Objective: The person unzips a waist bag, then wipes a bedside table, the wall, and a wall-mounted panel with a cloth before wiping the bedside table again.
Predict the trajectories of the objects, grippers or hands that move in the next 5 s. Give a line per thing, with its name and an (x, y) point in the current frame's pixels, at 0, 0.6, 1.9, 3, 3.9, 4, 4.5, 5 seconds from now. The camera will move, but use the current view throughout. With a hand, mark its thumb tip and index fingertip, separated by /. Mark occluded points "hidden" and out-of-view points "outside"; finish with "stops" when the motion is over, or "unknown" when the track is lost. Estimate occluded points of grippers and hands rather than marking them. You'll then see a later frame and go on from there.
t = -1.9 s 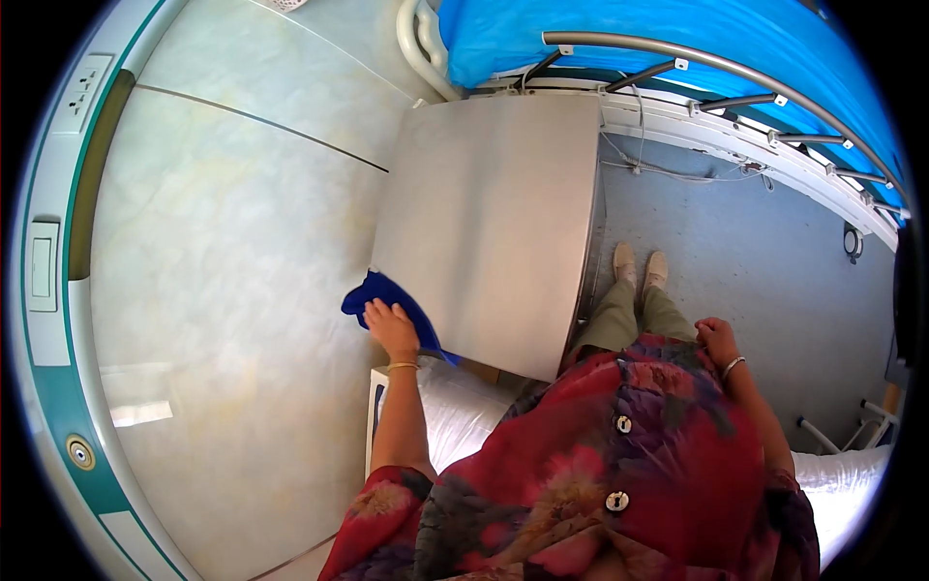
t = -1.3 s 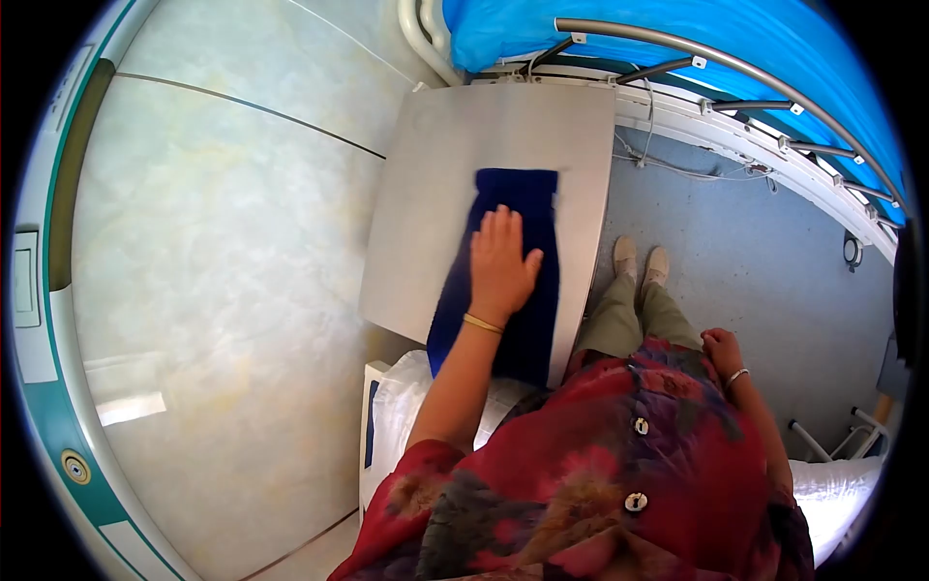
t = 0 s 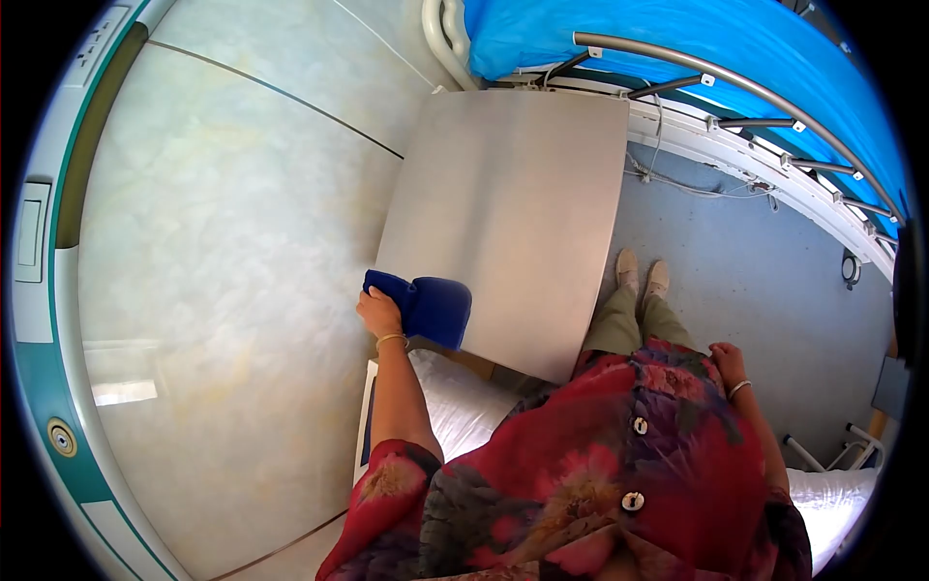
dark blue cloth: (424, 306) (519, 344) (418, 242) (531, 128) (422, 256) (443, 266) (450, 230) (449, 177)
left hand: (371, 285)/(365, 293) (479, 335)/(461, 338) (415, 175)/(394, 178) (619, 105)/(616, 107) (463, 258)/(439, 236) (490, 282)/(468, 250) (458, 171)/(435, 156) (445, 109)/(430, 101)
right hand: (713, 347)/(709, 349) (713, 345)/(710, 348) (566, 230)/(559, 192) (566, 229)/(563, 195) (567, 230)/(563, 194) (566, 230)/(563, 193) (633, 258)/(628, 234) (757, 434)/(758, 436)

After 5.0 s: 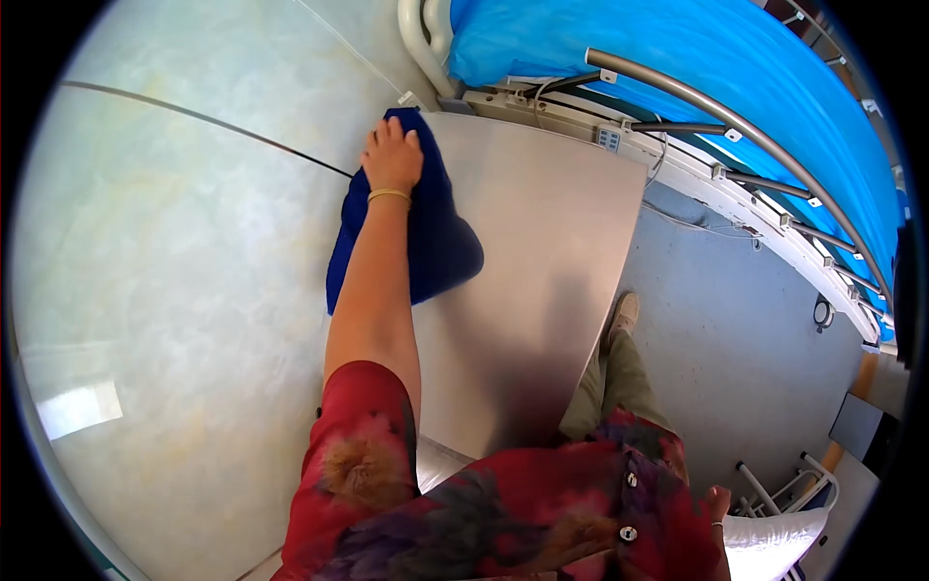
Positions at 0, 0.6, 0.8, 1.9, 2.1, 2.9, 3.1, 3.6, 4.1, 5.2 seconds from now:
dark blue cloth: (411, 221) (525, 268) (518, 309) (382, 365) (393, 333) (351, 352) (355, 351) (475, 350) (327, 383) (433, 403)
left hand: (412, 133)/(394, 120) (628, 283)/(622, 234) (596, 348)/(612, 304) (423, 352)/(384, 327) (434, 284)/(392, 266) (373, 332)/(346, 315) (380, 323)/(360, 306) (551, 381)/(561, 358) (156, 341)/(183, 306) (441, 416)/(428, 396)
right hand: (709, 491)/(710, 491) (679, 434)/(680, 426) (694, 448)/(695, 442) (689, 451)/(688, 448) (685, 440)/(684, 437) (686, 427)/(684, 425) stops

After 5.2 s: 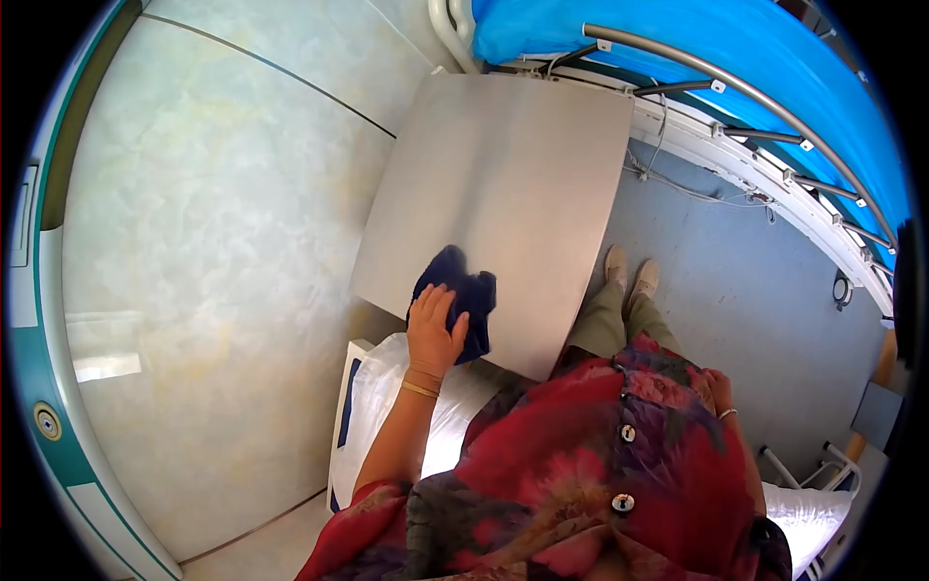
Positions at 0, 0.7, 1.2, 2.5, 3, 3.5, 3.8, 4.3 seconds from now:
dark blue cloth: (456, 298) (574, 209) (391, 255) (416, 169) (404, 265) (425, 124) (509, 92) (523, 109)
left hand: (463, 311)/(452, 291) (601, 209)/(592, 192) (384, 242)/(373, 242) (424, 160)/(408, 155) (404, 261)/(387, 254) (432, 107)/(413, 104) (530, 73)/(519, 69) (542, 114)/(529, 93)
right hand: (706, 372)/(704, 372) (708, 386)/(706, 386) (704, 338)/(703, 338) (575, 180)/(569, 163) stops

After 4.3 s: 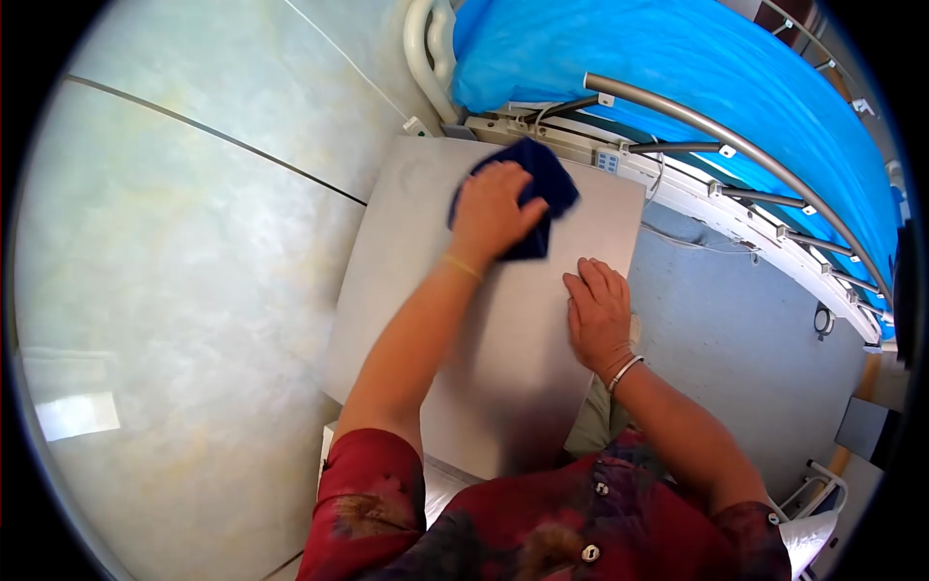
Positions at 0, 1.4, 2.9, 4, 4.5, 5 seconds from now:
dark blue cloth: (517, 196) (598, 294) (333, 361) (383, 250) (430, 199) (428, 436)
left hand: (539, 204)/(525, 175) (631, 337)/(624, 326) (310, 346)/(311, 360) (383, 229)/(366, 223) (452, 184)/(442, 172) (445, 448)/(440, 429)
right hand: (574, 302)/(572, 278) (639, 428)/(633, 417) (721, 455)/(718, 452) (548, 336)/(549, 306) stops

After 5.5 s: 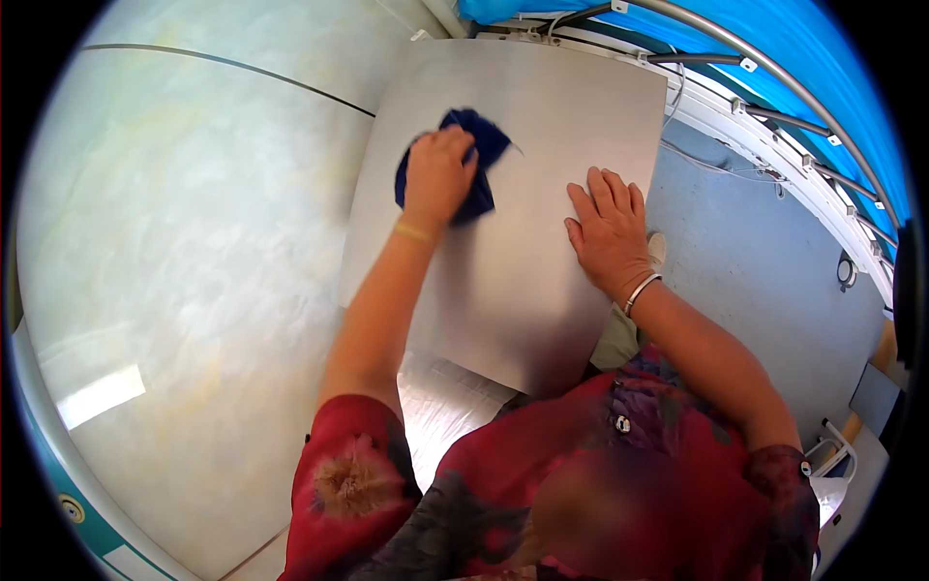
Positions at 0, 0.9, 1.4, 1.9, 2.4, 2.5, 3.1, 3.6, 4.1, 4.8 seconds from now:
dark blue cloth: (456, 164) (454, 316) (452, 144) (444, 328) (424, 174) (408, 136) (571, 78) (417, 259) (426, 287) (419, 283)
left hand: (474, 153)/(470, 140) (468, 318)/(466, 294) (467, 131)/(464, 114) (457, 337)/(461, 314) (433, 154)/(421, 138) (412, 111)/(397, 104) (611, 73)/(605, 54) (432, 261)/(413, 239) (447, 292)/(425, 271) (440, 288)/(417, 267)

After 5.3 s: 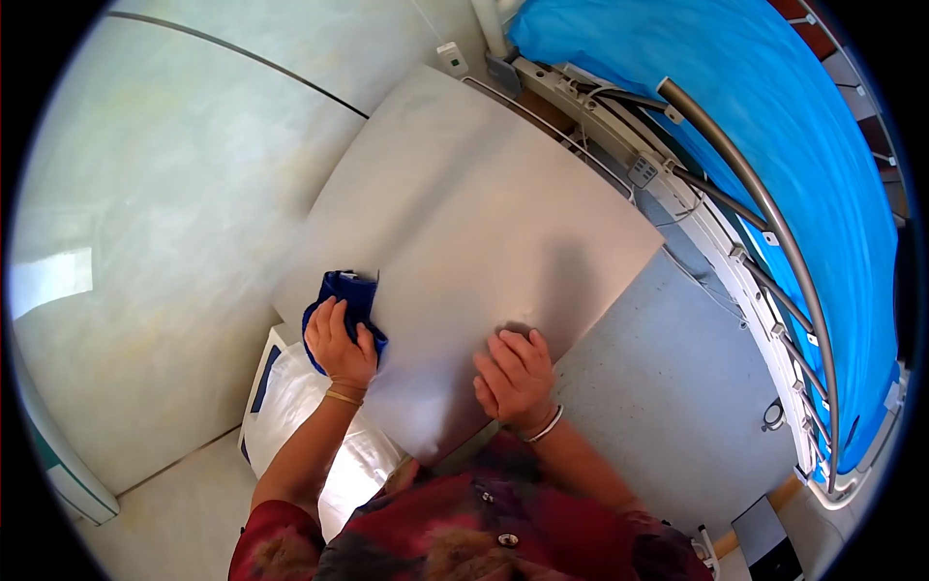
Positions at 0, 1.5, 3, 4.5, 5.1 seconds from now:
dark blue cloth: (345, 315) (353, 311) (296, 285) (400, 132) (387, 377)
left hand: (360, 325)/(344, 302) (382, 317)/(363, 292) (311, 299)/(304, 281) (433, 136)/(429, 117) (412, 402)/(417, 385)
right hand: (480, 375)/(482, 355) (503, 353)/(496, 337) (445, 411)/(469, 396) (445, 416)/(470, 401) (452, 422)/(468, 412)

